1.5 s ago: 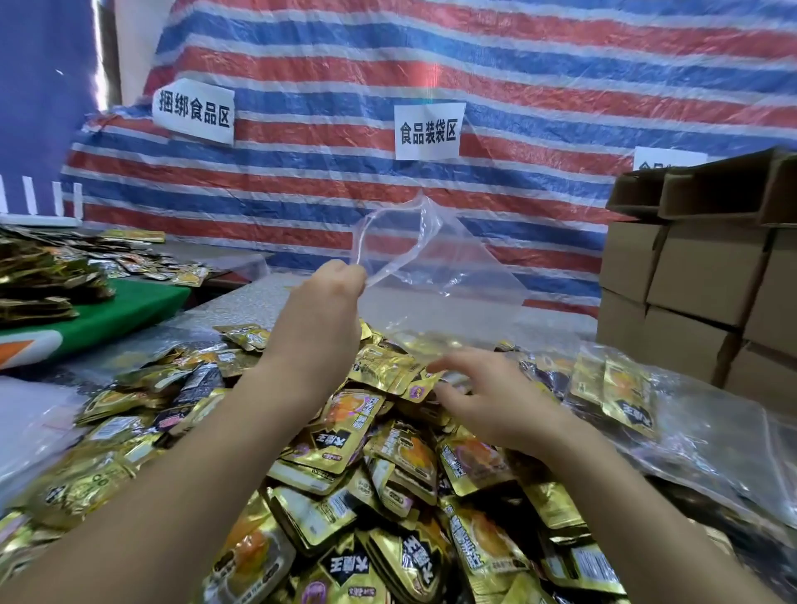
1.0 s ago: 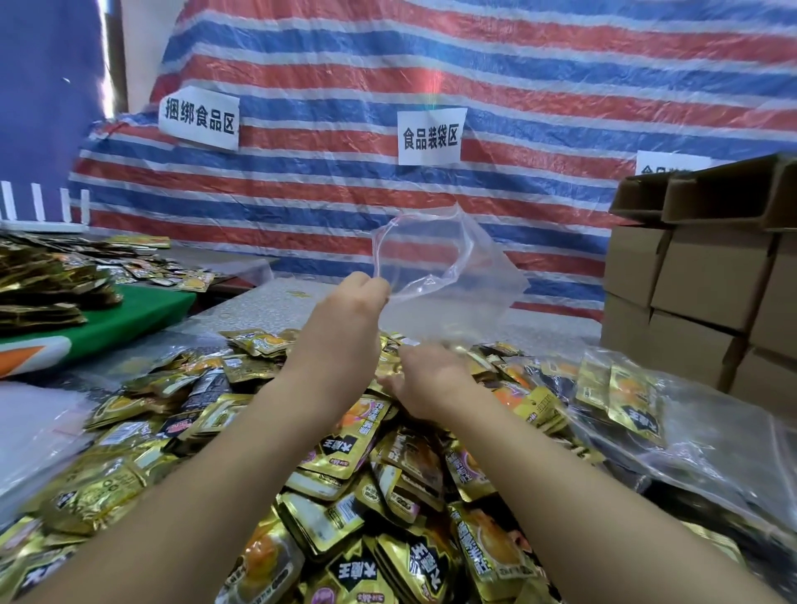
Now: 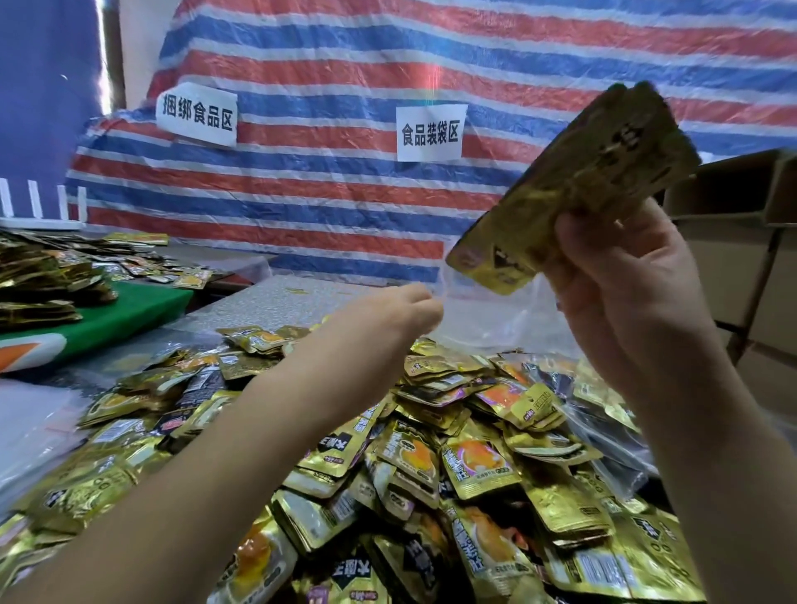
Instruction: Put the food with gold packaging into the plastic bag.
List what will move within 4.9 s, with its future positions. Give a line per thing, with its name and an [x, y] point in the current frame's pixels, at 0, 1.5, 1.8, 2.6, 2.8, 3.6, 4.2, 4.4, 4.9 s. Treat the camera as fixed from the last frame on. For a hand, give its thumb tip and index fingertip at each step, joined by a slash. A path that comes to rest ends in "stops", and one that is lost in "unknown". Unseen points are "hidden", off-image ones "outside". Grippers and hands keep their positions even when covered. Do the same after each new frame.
transparent zip bag: [498, 311] [434, 354] [444, 349] [441, 368] [441, 368] [442, 370] [455, 416] [455, 403] [460, 404]
bundle of gold food packets: [575, 187] [412, 383] [436, 387] [433, 442] [432, 443] [432, 445] [447, 454] stops
bundle of gold food packets: hidden hidden hidden [426, 359] [426, 359] [438, 350] [536, 240] [498, 273] [493, 361]
left hand: [394, 326]/[426, 333] [403, 261]/[396, 274] [408, 271]/[402, 285] [408, 267]/[391, 292] [407, 265]/[389, 293] [413, 271]/[394, 298] [433, 280]/[396, 335] [420, 257]/[395, 318] [422, 255]/[390, 324]
right hand: [556, 226]/[562, 189] [503, 265]/[491, 270] [463, 329]/[477, 341] [454, 391]/[437, 363] [440, 377]/[424, 342] [446, 355]/[440, 362] [539, 247]/[523, 234] [495, 293]/[482, 270] [494, 350]/[475, 354]

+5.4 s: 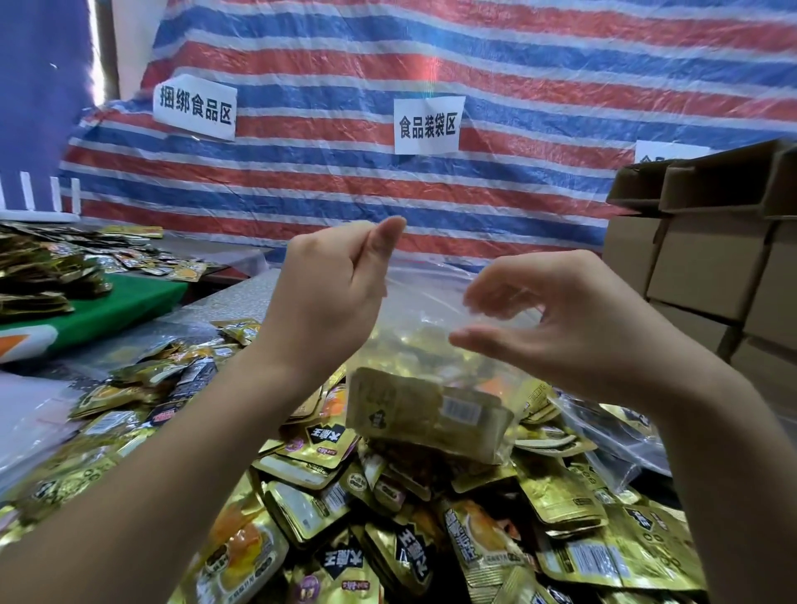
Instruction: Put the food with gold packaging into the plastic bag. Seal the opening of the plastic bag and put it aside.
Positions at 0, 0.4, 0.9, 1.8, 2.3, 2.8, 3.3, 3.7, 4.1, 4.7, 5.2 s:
transparent zip bag: [436, 361] [443, 335] [435, 314] [465, 369] [474, 373] [475, 375] [451, 328] [421, 309] [414, 313] [367, 403] [378, 386]
bundle of gold food packets: [426, 413] [431, 403] [414, 391] [446, 449] [452, 456] [450, 458] [423, 412] [398, 397] [387, 400] [371, 455] [370, 411]
left hand: [392, 218]/[375, 283] [400, 230]/[394, 265] [382, 225]/[389, 234] [451, 256]/[455, 269] [457, 275]/[462, 291] [460, 275]/[466, 295] [401, 221]/[413, 245] [335, 189]/[352, 213] [319, 187]/[339, 205] [373, 276]/[380, 290] [393, 286]/[385, 290]
right hand: [453, 328]/[458, 316] [492, 252]/[509, 267] [503, 264]/[538, 285] [463, 279]/[465, 293] [460, 280]/[462, 301] [459, 281]/[463, 302] [474, 272]/[480, 293] [504, 266]/[512, 289] [515, 266]/[523, 289] [354, 429]/[367, 334] [390, 415]/[417, 421]

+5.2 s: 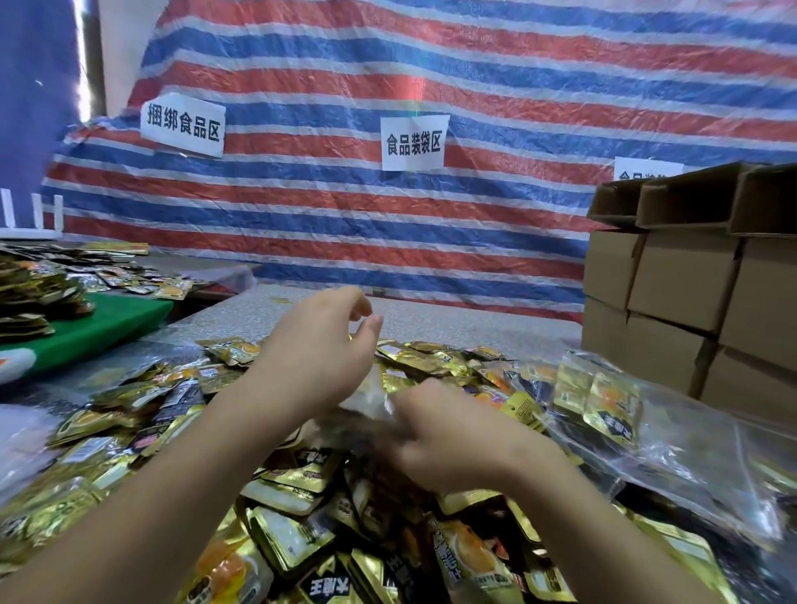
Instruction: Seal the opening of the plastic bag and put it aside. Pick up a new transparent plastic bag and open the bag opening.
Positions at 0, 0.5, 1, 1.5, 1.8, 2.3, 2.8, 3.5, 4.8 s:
transparent zip bag: [361, 411] [692, 380] [651, 415] stops
transparent zip bag: hidden hidden hidden hidden outside [16, 422] [484, 296] [425, 384] [439, 298]
left hand: [378, 307]/[370, 310] [383, 287]/[383, 303] [398, 307]/[368, 361] [135, 361]/[124, 374] [35, 433]/[31, 436] [150, 324]/[167, 323] [458, 344]/[472, 316] [415, 319]/[414, 358] [354, 306]/[350, 338]
right hand: [376, 436]/[403, 442] [613, 291]/[635, 276] [460, 317]/[457, 345] [458, 288]/[456, 346] [446, 296]/[444, 353] [439, 303]/[439, 353] [469, 297]/[449, 338] [425, 341]/[420, 360] [500, 307]/[505, 335]

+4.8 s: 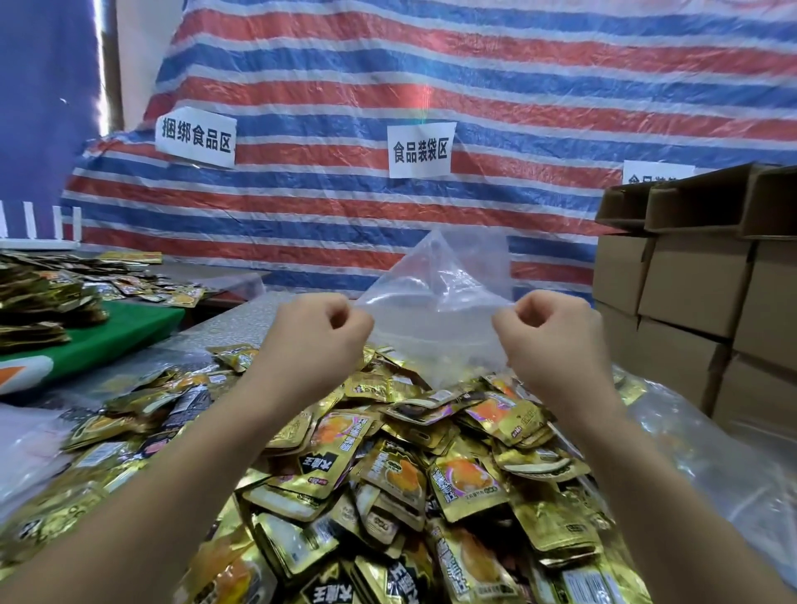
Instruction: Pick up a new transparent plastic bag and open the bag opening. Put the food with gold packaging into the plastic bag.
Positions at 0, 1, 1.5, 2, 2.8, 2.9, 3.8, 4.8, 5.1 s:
transparent zip bag: [442, 305] [471, 313] [390, 385] [403, 468] [417, 469] [413, 469] [403, 464] [410, 494] [425, 495]
bundle of gold food packets: [433, 403] hidden hidden [430, 407] [481, 334] [469, 328] [444, 339] [455, 408] [469, 424]
left hand: [358, 313]/[354, 345] [439, 342]/[422, 361] [310, 218]/[291, 295] [379, 284]/[340, 345] [392, 299]/[352, 353] [396, 307]/[353, 356] [382, 282]/[353, 345] [408, 298]/[398, 336] [423, 323]/[415, 348]
right hand: [504, 314]/[509, 341] [494, 290]/[478, 340] [493, 350]/[484, 363] [429, 428]/[394, 402] [514, 335]/[494, 342] [503, 324]/[488, 329] [462, 328]/[440, 288] [459, 393]/[427, 368] [461, 407]/[440, 395]

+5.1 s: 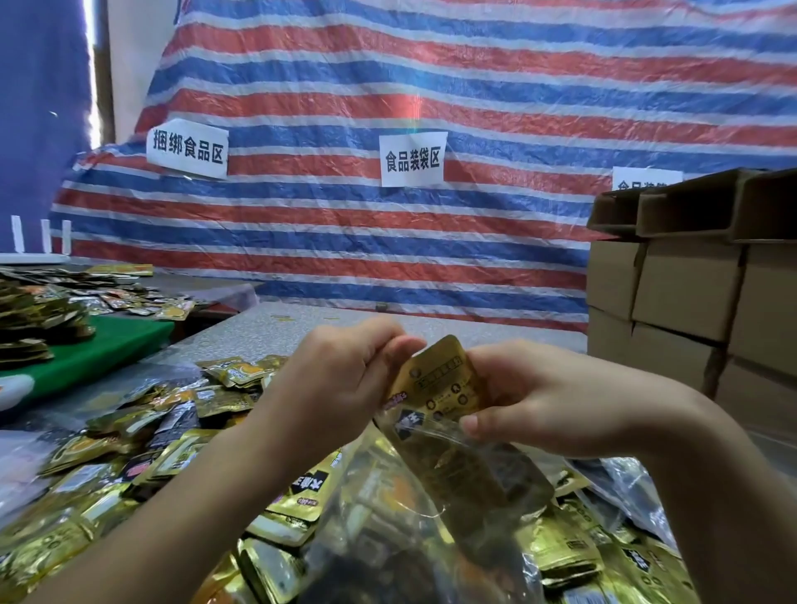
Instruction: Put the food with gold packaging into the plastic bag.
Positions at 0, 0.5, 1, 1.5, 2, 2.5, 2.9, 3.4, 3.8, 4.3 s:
transparent zip bag: [417, 517] [423, 491] [385, 444] [393, 481] [399, 402] [354, 347] [361, 373] [357, 376] [361, 381] [363, 384]
bundle of gold food packets: [461, 442] [441, 393] [459, 354] [469, 402] [391, 460] [322, 454] [331, 477] [327, 481] stops
bundle of gold food packets: hidden hidden hidden hidden hidden [491, 427] [475, 419] [473, 384] [484, 431] [477, 367]
left hand: [413, 336]/[405, 361] [340, 251]/[358, 319] [383, 311]/[403, 328] [401, 333]/[422, 355] [377, 290]/[402, 310] [264, 221]/[300, 234] [286, 238]/[322, 257] [296, 243]/[332, 262] [306, 248]/[339, 267] [312, 250]/[342, 269]
right hand: [454, 422]/[432, 410] [454, 382]/[428, 367] [469, 340]/[445, 321] [473, 390]/[441, 375] [465, 280]/[449, 321] [481, 330]/[481, 355] [449, 437]/[479, 432] [474, 370]/[481, 395] [473, 390]/[485, 407] [474, 361]/[479, 373]

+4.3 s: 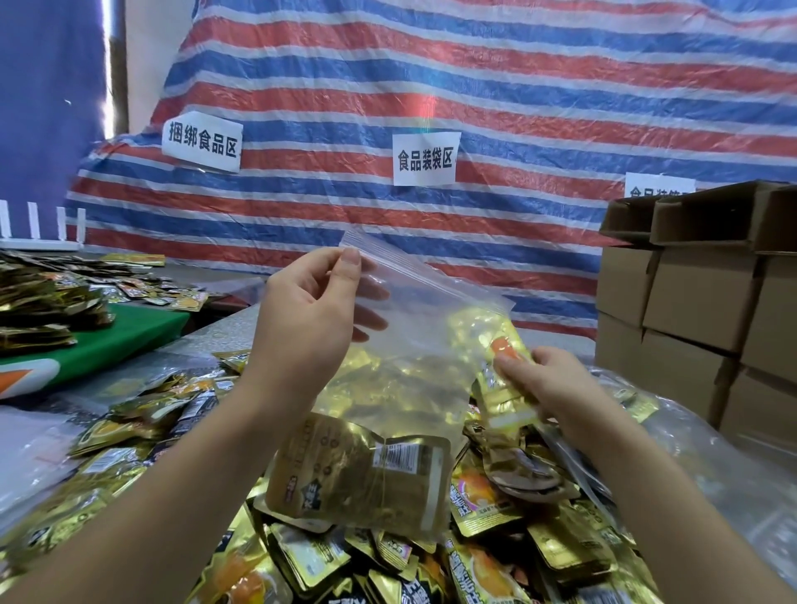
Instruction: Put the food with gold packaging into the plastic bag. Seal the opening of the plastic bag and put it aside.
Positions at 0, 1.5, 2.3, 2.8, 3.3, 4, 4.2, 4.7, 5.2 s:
transparent zip bag: [392, 380] [384, 409] [381, 417] [394, 437] [418, 377] [439, 402] [435, 396] [420, 395] [417, 398]
bundle of gold food packets: [359, 476] [357, 492] [359, 504] [362, 506] [381, 494] [393, 523] [386, 523] [376, 523] [369, 529]
bundle of gold food packets: [496, 367] [501, 271] [466, 350] [445, 414] [432, 414] [458, 445] [457, 439] [440, 436] [432, 443]
left hand: [347, 248]/[375, 267] [409, 284]/[423, 308] [398, 283]/[430, 296] [429, 294]/[449, 314] [374, 224]/[403, 251] [423, 245]/[439, 274] [421, 245]/[437, 271] [398, 243]/[416, 267] [381, 222]/[402, 256]
right hand: [492, 361]/[496, 373] [486, 311]/[482, 273] [458, 319]/[457, 339] [424, 374]/[466, 391] [494, 289]/[494, 289] [483, 282]/[484, 296] [449, 267]/[453, 289] [401, 252]/[411, 274] [399, 243]/[418, 272]

